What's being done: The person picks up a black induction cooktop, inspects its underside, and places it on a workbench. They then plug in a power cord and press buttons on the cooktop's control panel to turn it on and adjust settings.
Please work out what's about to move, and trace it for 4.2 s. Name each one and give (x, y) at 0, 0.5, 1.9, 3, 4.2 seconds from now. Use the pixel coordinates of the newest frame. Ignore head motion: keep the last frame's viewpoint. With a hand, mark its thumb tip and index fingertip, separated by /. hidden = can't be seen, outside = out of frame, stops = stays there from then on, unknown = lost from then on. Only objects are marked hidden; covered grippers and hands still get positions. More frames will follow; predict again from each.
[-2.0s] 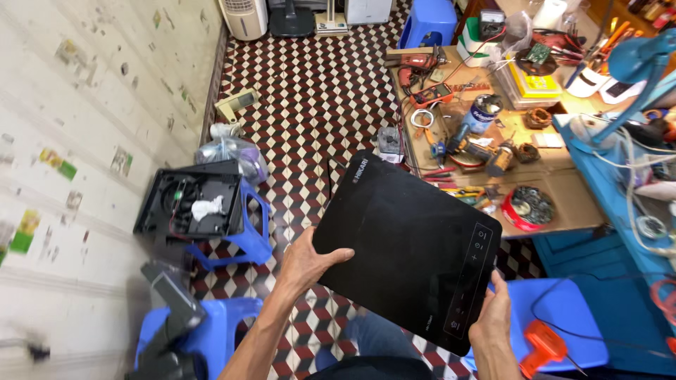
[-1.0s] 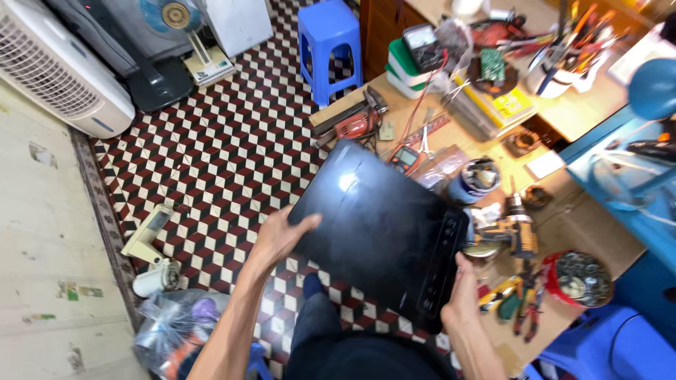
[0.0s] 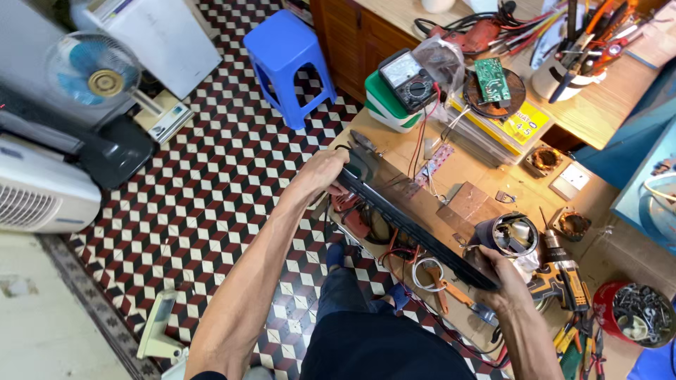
black induction cooktop: (418, 220) (421, 188) (442, 163) (447, 140) (450, 134)
left hand: (345, 155)/(348, 172) (357, 118)/(357, 138) (403, 100)/(386, 106) (419, 80)/(402, 92) (434, 68)/(414, 78)
right hand: (483, 248)/(478, 253) (483, 225)/(480, 229) (504, 192)/(484, 199) (399, 271)/(399, 275) (388, 306)/(388, 311)

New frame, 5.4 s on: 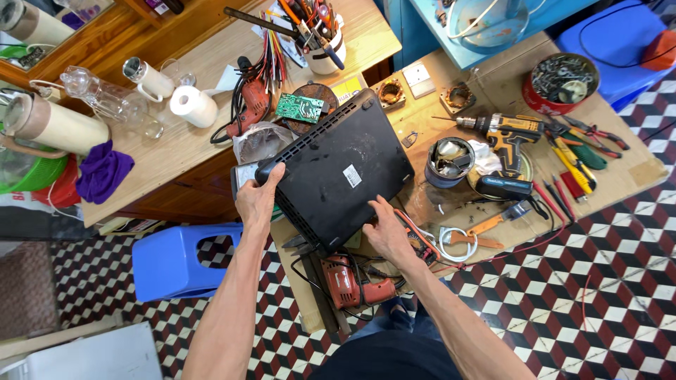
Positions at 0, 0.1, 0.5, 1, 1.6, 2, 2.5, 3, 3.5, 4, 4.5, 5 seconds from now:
right hand: (368, 227)/(372, 203) (365, 227)/(363, 211) (364, 229)/(362, 217) (369, 234)/(365, 223) (368, 241)/(366, 231) (368, 242)/(365, 231) (367, 250)/(363, 238) (359, 272)/(354, 262) stops

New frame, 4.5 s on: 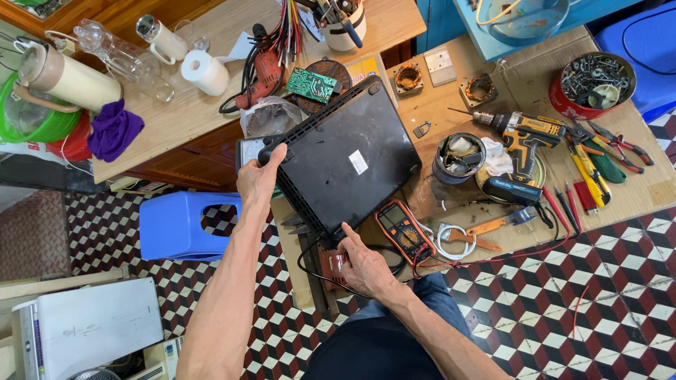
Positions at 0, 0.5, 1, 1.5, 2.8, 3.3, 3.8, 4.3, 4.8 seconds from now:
black induction cooktop: (344, 159) (344, 159) (344, 156) (341, 159) (370, 215) (375, 234) (384, 236) (381, 257) (613, 338)
left hand: (283, 149)/(272, 174) (284, 149)/(272, 173) (288, 146)/(275, 168) (291, 147)/(281, 164) (315, 257)/(294, 241) (329, 296)/(314, 279) (324, 257)/(341, 269) (318, 293)/(320, 283) (544, 376)/(517, 347)
right hand: (345, 262)/(344, 252) (344, 261)/(343, 252) (383, 247)/(380, 233) (398, 274)/(396, 264) (462, 169)/(457, 175) (465, 225)/(456, 227) (471, 242)/(461, 245) (482, 296)/(467, 279) outside

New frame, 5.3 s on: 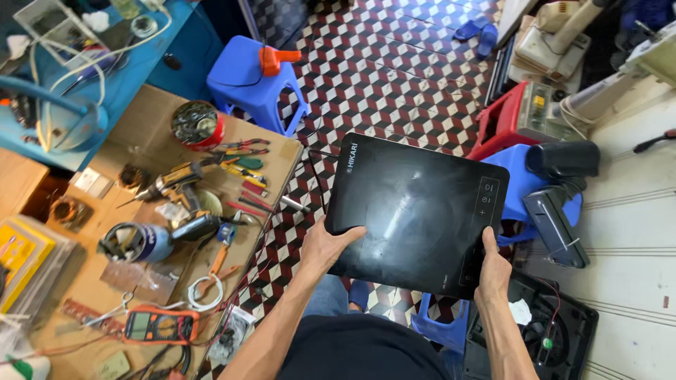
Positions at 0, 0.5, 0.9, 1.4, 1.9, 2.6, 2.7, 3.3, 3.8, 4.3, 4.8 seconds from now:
black induction cooktop: (414, 216) (418, 142) (419, 94) (435, 22) outside outside outside outside outside outside outside
left hand: (363, 231)/(342, 218) (368, 136)/(352, 135) (368, 85)/(358, 88) outside/(389, 14) outside outside outside outside outside (369, 11)/(355, 17) outside
right hand: (488, 230)/(475, 236) (486, 161)/(478, 176) (484, 115)/(481, 126) (506, 58)/(490, 58) outside (519, 5)/(505, 8) (518, 6)/(503, 9) outside outside outside outside

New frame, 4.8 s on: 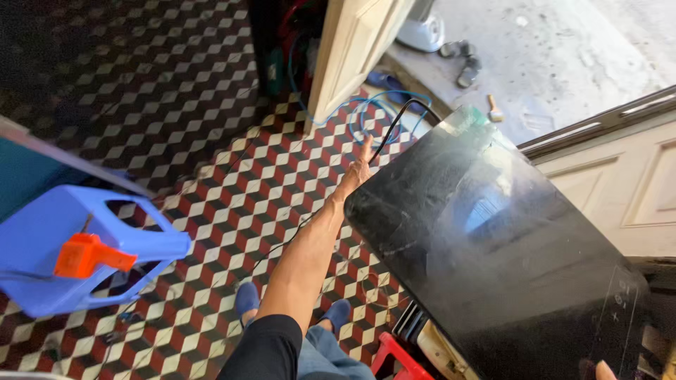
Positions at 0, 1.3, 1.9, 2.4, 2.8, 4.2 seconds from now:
black induction cooktop: (502, 259) (484, 132) (497, 125) (490, 145) (491, 141) (483, 132)
left hand: (392, 183)/(379, 154) (463, 135)/(465, 148) (476, 129)/(473, 133) (467, 139)/(465, 147) (457, 138)/(458, 141) (451, 127)/(450, 128)
right hand: (579, 305)/(559, 288) (498, 182)/(488, 180) (497, 182)/(487, 177) (494, 183)/(489, 182) (492, 176)/(486, 174) (486, 160)/(477, 162)

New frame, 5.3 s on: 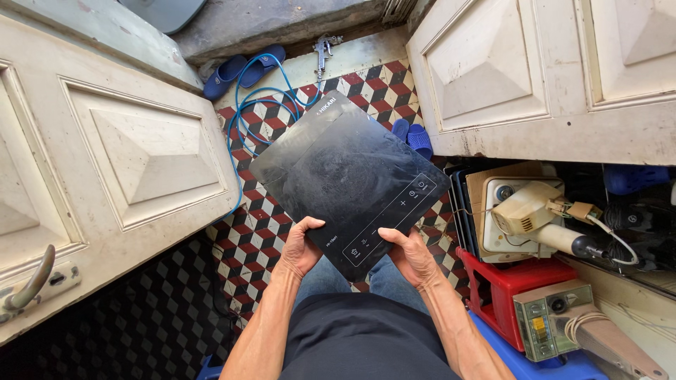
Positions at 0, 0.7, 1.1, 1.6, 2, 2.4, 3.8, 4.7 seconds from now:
black induction cooktop: (349, 185) (346, 188) (343, 188) (337, 175) (332, 152) (329, 145) (326, 95) (154, 154)
left hand: (320, 221)/(323, 221) (317, 220)/(323, 220) (315, 220)/(322, 219) (309, 208)/(311, 207) (299, 195)/(303, 197) (294, 188)/(298, 189) (257, 173)/(268, 166) (162, 223)/(175, 191)
right hand: (384, 231)/(381, 213) (381, 227)/(376, 216) (379, 225)/(374, 216) (371, 218)/(366, 206) (365, 212)/(362, 197) (359, 206)/(356, 192) (391, 118)/(377, 106) (213, 111)/(193, 108)

